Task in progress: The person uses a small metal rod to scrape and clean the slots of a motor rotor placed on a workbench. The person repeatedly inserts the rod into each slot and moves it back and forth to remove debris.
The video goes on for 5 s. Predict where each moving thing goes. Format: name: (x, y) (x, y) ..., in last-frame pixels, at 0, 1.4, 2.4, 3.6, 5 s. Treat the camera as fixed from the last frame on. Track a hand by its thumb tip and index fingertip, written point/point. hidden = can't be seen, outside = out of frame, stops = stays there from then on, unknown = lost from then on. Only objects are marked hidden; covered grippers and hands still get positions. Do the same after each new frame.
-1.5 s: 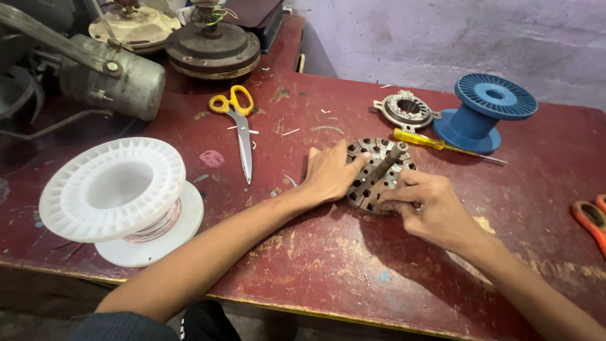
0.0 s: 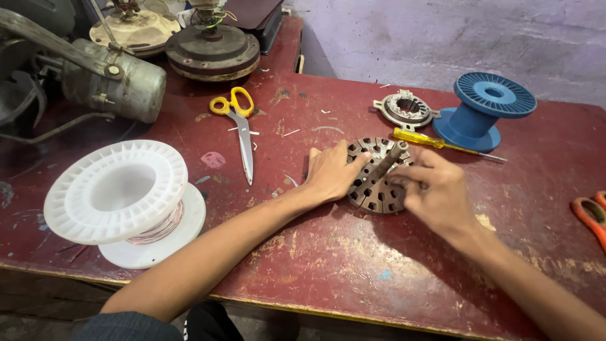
small dark scraping tool: (400, 180) (437, 173) (424, 182) (405, 200) (413, 191)
left hand: (369, 156)/(345, 161) (346, 130)/(340, 151) (362, 156)/(339, 160) (376, 168)/(351, 148) (373, 168)/(348, 155)
right hand: (411, 184)/(389, 171) (419, 169)/(423, 157) (416, 183)/(408, 172) (404, 196)/(390, 189) (416, 194)/(398, 181)

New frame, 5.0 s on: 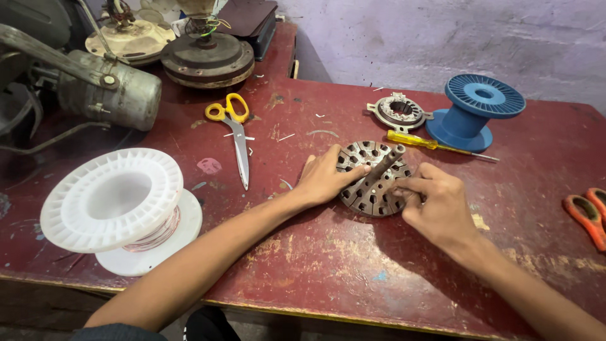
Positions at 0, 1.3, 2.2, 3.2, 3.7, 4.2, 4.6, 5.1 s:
small dark scraping tool: (405, 192) (391, 197) (400, 202) (394, 190) (406, 178) (398, 187) (388, 192) (387, 201)
right hand: (408, 195)/(391, 183) (403, 201)/(379, 190) (407, 207)/(382, 196) (404, 188)/(387, 178) (408, 181)/(391, 167) (403, 190)/(385, 177) (399, 193)/(380, 182) (416, 177)/(407, 153)

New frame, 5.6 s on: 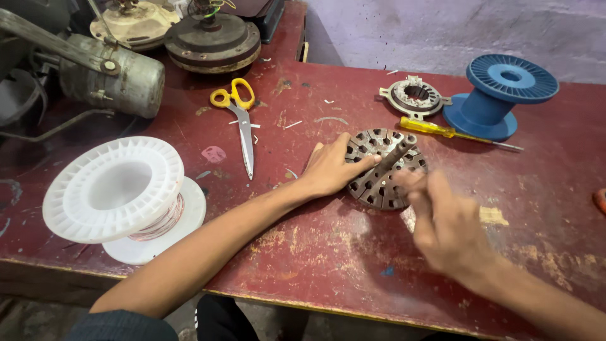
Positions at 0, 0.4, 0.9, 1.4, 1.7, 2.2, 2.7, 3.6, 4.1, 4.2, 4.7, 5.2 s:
small dark scraping tool: (397, 203) (395, 212) (439, 166) (429, 165) (416, 175) (411, 181) (408, 191) (409, 198) (420, 189) (419, 197) (426, 192) (441, 167)
right hand: (415, 191)/(413, 190) (397, 206)/(389, 208) (449, 154)/(422, 150) (435, 149)/(418, 159) (402, 180)/(401, 168) (407, 186)/(405, 180) (426, 203)/(408, 182) (432, 201)/(412, 194) (440, 200)/(436, 191) (442, 209)/(423, 195) (443, 204)/(435, 193) (461, 180)/(456, 174)

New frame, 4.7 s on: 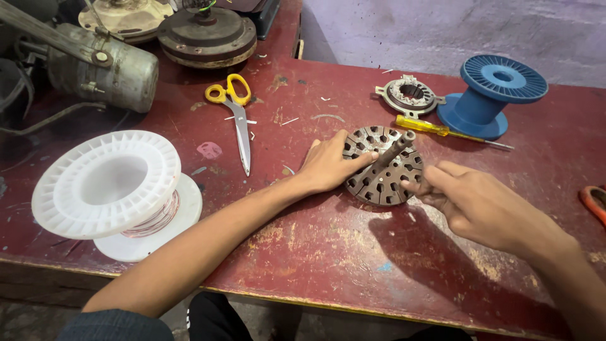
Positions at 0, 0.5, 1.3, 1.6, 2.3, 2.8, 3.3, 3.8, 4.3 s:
small dark scraping tool: (422, 191) (436, 167) (429, 180) (425, 181) (431, 178) (440, 165) (409, 185) (408, 180) (405, 196)
right hand: (438, 204)/(430, 192) (456, 179)/(451, 174) (447, 188)/(437, 186) (445, 196)/(434, 185) (469, 196)/(454, 194) (444, 154)/(440, 158) (402, 188)/(392, 182) (411, 181)/(391, 174) (406, 202)/(387, 190)

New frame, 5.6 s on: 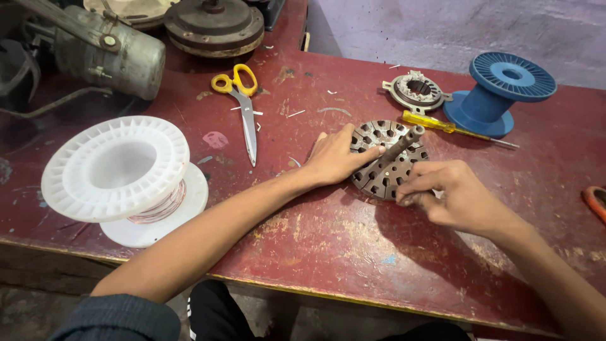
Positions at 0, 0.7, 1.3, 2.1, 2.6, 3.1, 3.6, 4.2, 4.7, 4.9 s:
small dark scraping tool: (415, 195) (416, 191) (420, 185) (421, 183) (428, 172) (412, 171) (401, 184) (390, 188) stops
right hand: (425, 200)/(398, 195) (430, 198)/(402, 190) (432, 191)/(405, 182) (430, 189)/(406, 183) (411, 180)/(404, 171) (394, 175)/(391, 162) (385, 187)/(380, 176) (396, 189)/(376, 178) (394, 191)/(370, 185) (394, 189)/(372, 181)

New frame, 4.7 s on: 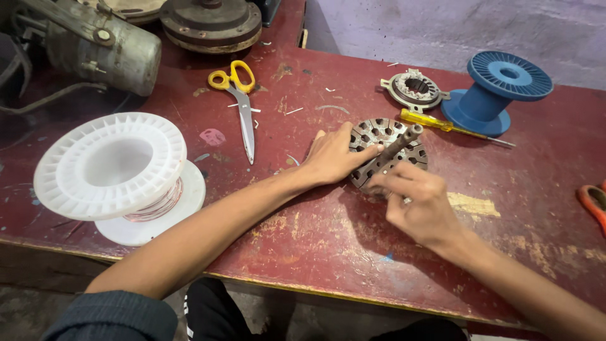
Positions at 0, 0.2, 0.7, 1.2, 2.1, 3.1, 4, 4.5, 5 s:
small dark scraping tool: (384, 190) (387, 186) (395, 177) (395, 183) (395, 182) (419, 165) (429, 170) (418, 172) (417, 175)
left hand: (380, 150)/(350, 135) (380, 150)/(349, 135) (380, 150)/(351, 135) (381, 149)/(352, 136) (380, 151)/(351, 138) (374, 146)/(358, 150) (379, 144)/(356, 146) (376, 144)/(363, 144) (377, 143)/(353, 147)
right hand: (394, 189)/(370, 182) (394, 187)/(373, 179) (408, 178)/(379, 172) (405, 179)/(387, 169) (405, 183)/(385, 175) (407, 169)/(410, 161) (417, 167)/(411, 159) (434, 174)/(415, 160) (429, 174)/(406, 167)

